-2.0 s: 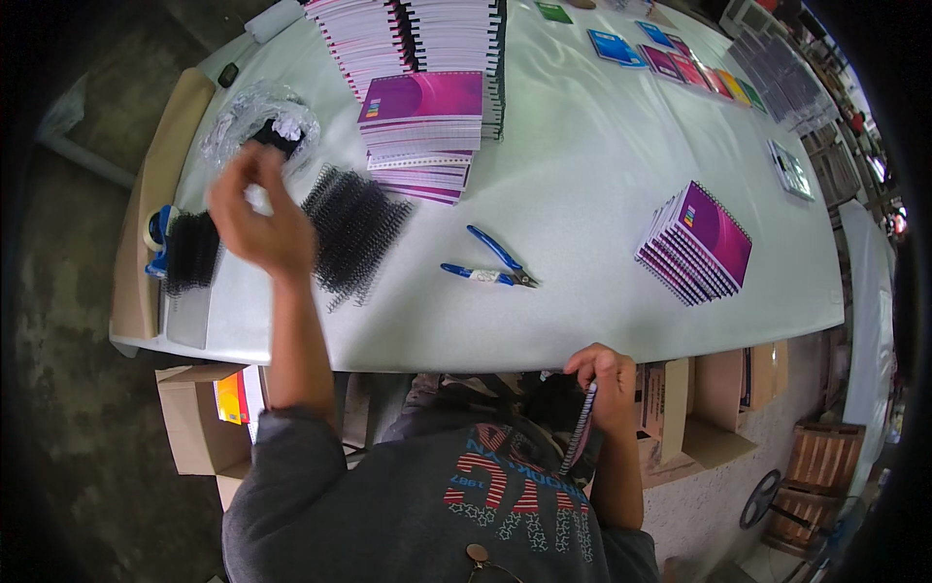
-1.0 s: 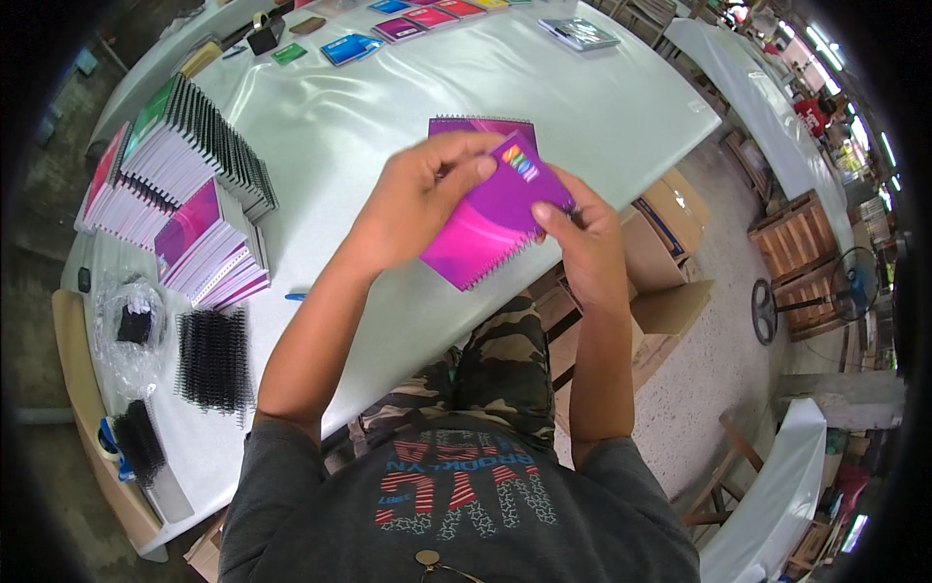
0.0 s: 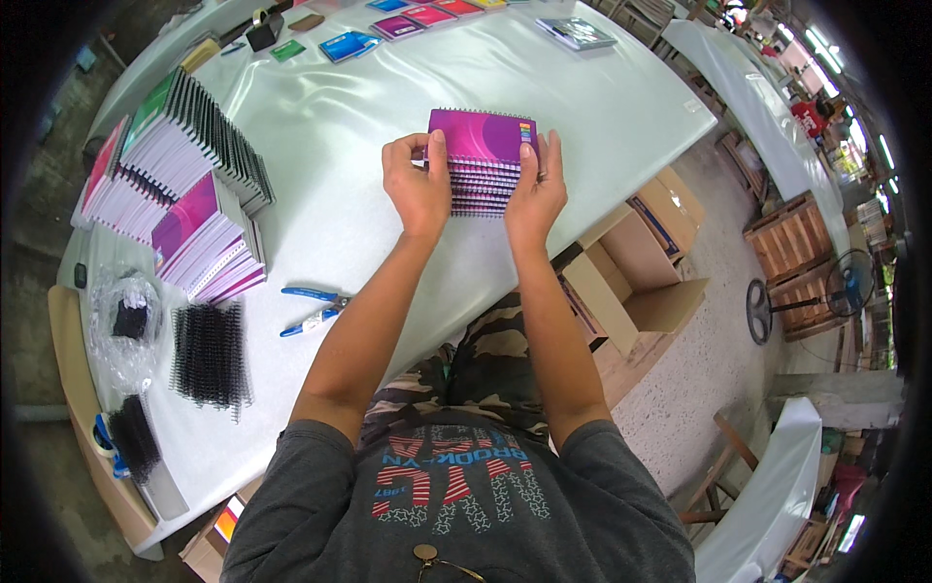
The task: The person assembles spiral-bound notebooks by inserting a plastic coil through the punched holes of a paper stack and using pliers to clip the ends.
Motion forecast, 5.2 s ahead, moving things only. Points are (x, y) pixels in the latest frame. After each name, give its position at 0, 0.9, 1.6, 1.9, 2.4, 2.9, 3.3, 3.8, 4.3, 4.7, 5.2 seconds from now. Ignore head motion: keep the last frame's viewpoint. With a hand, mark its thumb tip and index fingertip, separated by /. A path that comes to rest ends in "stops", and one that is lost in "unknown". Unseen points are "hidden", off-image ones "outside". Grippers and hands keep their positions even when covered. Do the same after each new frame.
purple notebook with punched pages: (182, 220) (392, 311) (387, 319) (386, 324) (394, 314) (391, 316) (393, 315) (390, 316) (389, 324) (384, 325) (372, 337)
black plastic spiral coil: hidden hidden hidden hidden (323, 323) (338, 334) (316, 324) (303, 320) (326, 315) (323, 317) (322, 322)
left hand: (441, 135)/(426, 138) (373, 348)/(380, 316) (248, 346)/(230, 342) (226, 333)/(217, 338) (314, 327)/(323, 341) (329, 335)/(331, 305) (305, 315)/(320, 330) (313, 329)/(314, 298) (328, 329)/(331, 304) (327, 324)/(321, 306) (328, 329)/(322, 318)
right hand: (529, 146)/(551, 132) (424, 285)/(400, 266) (404, 327)/(387, 310) (401, 333)/(380, 320) (410, 322)/(394, 305) (404, 325)/(384, 310) (404, 323)/(386, 309) (401, 324)/(383, 308) (398, 329)/(378, 314) (399, 333)/(377, 315) (389, 340)/(365, 321)

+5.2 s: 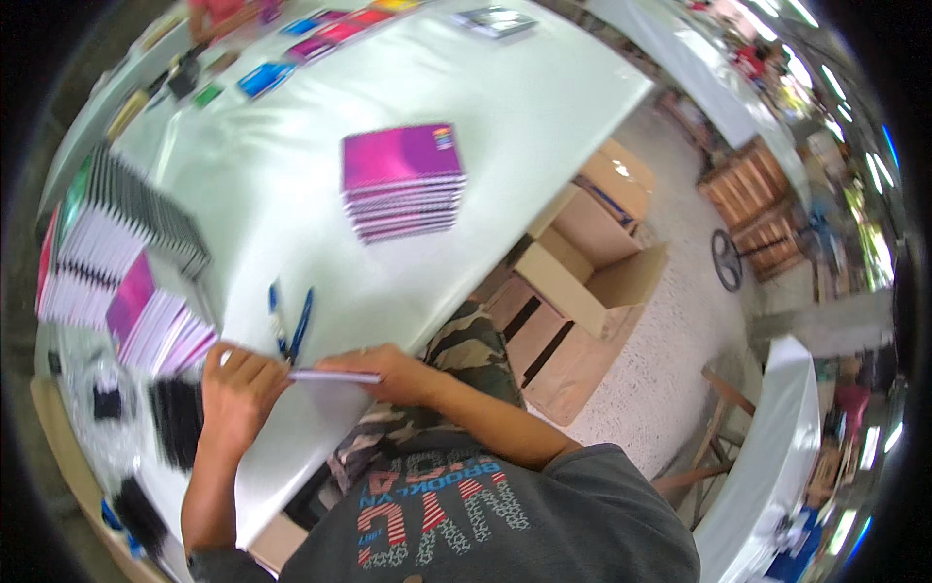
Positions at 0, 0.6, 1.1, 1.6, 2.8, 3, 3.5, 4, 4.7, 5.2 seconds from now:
purple notebook with punched pages: (335, 376) (326, 382) (320, 399) (344, 379) (338, 357) (360, 351) (369, 373) (374, 379) (371, 407) (468, 353)
black plastic spiral coil: (279, 376) (280, 381) (259, 393) (270, 366) (306, 345) (352, 317) (354, 347) (367, 351) (366, 383) (473, 344)
left hand: (286, 382)/(278, 373) (282, 395)/(274, 369) (330, 364)/(244, 357) (379, 444)/(331, 392) (410, 431)/(356, 366) (399, 411)/(341, 338) (341, 360)/(340, 345) (354, 365)/(358, 343) (353, 391)/(348, 384) (325, 370)/(330, 346)
right hand: (349, 380)/(321, 366) (340, 391)/(313, 376) (348, 403)/(311, 384) (354, 390)/(328, 364) (353, 386)/(331, 357) (350, 404)/(343, 333) (370, 360)/(367, 343) (375, 365)/(372, 350) (373, 396)/(373, 373) (472, 266)/(459, 299)

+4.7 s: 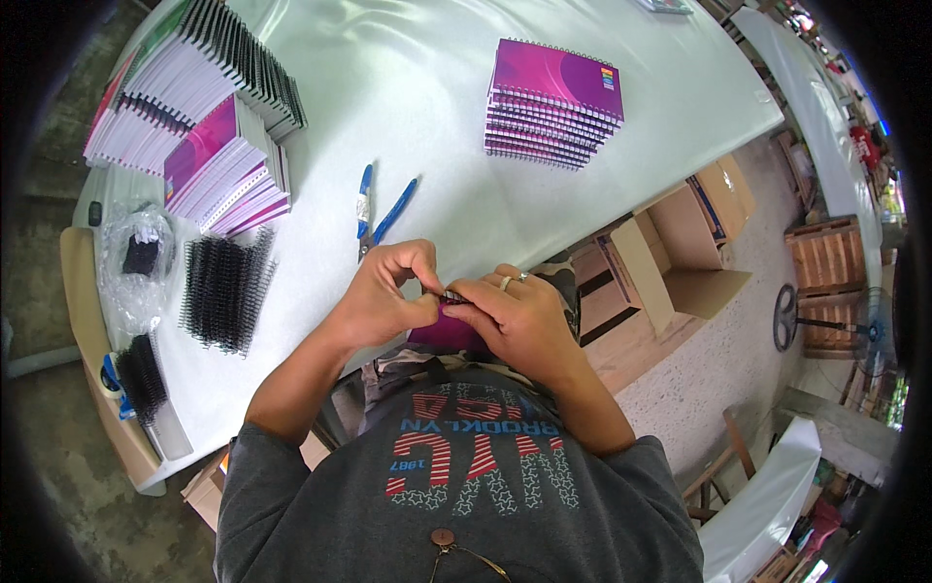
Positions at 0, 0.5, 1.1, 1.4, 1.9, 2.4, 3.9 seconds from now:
purple notebook with punched pages: (449, 324) (569, 299) (527, 316) (511, 325) (510, 327) (507, 326) (503, 332)
blue-handled pliers: (376, 217) (376, 217) (382, 260) (452, 340) (450, 347) (440, 342) (373, 261)
black plastic spiral coil: (451, 296) (577, 292) (527, 312) (507, 318) (501, 324) (498, 327) (488, 331)
left hand: (433, 300)/(433, 291) (408, 269)/(426, 244) (388, 289)/(373, 251) (443, 348)/(487, 336) (446, 355)/(485, 355) (445, 344)/(472, 348) (376, 282)/(377, 236)
right hand: (456, 312)/(464, 288) (604, 213)/(576, 241) (500, 232)/(511, 283) (479, 233)/(491, 284) (466, 247)/(496, 283) (458, 256)/(494, 283) (453, 246)/(470, 293)

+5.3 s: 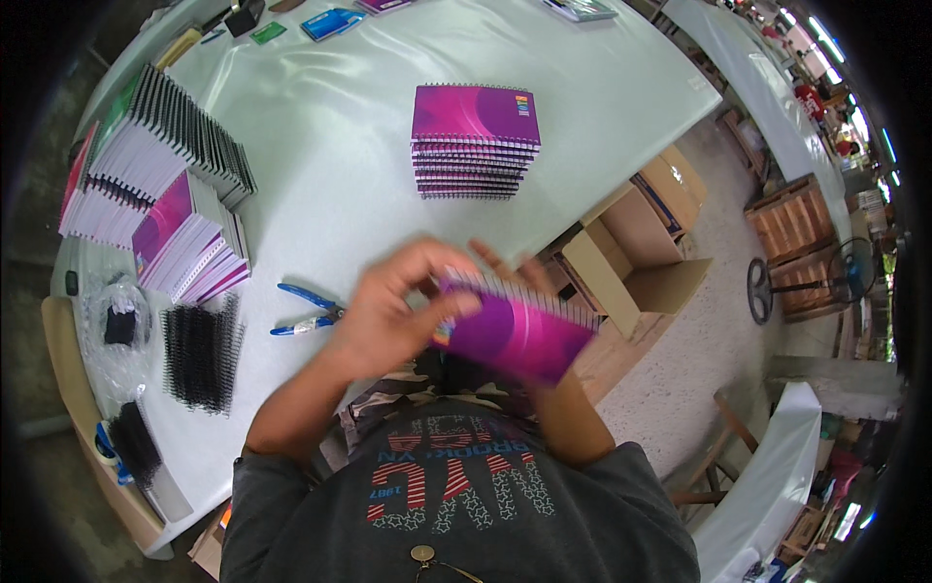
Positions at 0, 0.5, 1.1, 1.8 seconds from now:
purple notebook with punched pages: (514, 329) (468, 104) stops
purple notebook with punched pages: (162, 219) (162, 219) (162, 219) (254, 261)
black plastic spiral coil: (521, 296) (468, 76) stops
left hand: (466, 307)/(470, 264) (428, 86)/(408, 82) (422, 101)/(410, 109) (266, 302)/(271, 273)
right hand: (530, 264)/(470, 245) (521, 114)/(531, 94) (519, 112)/(528, 103) (425, 264)/(404, 247)

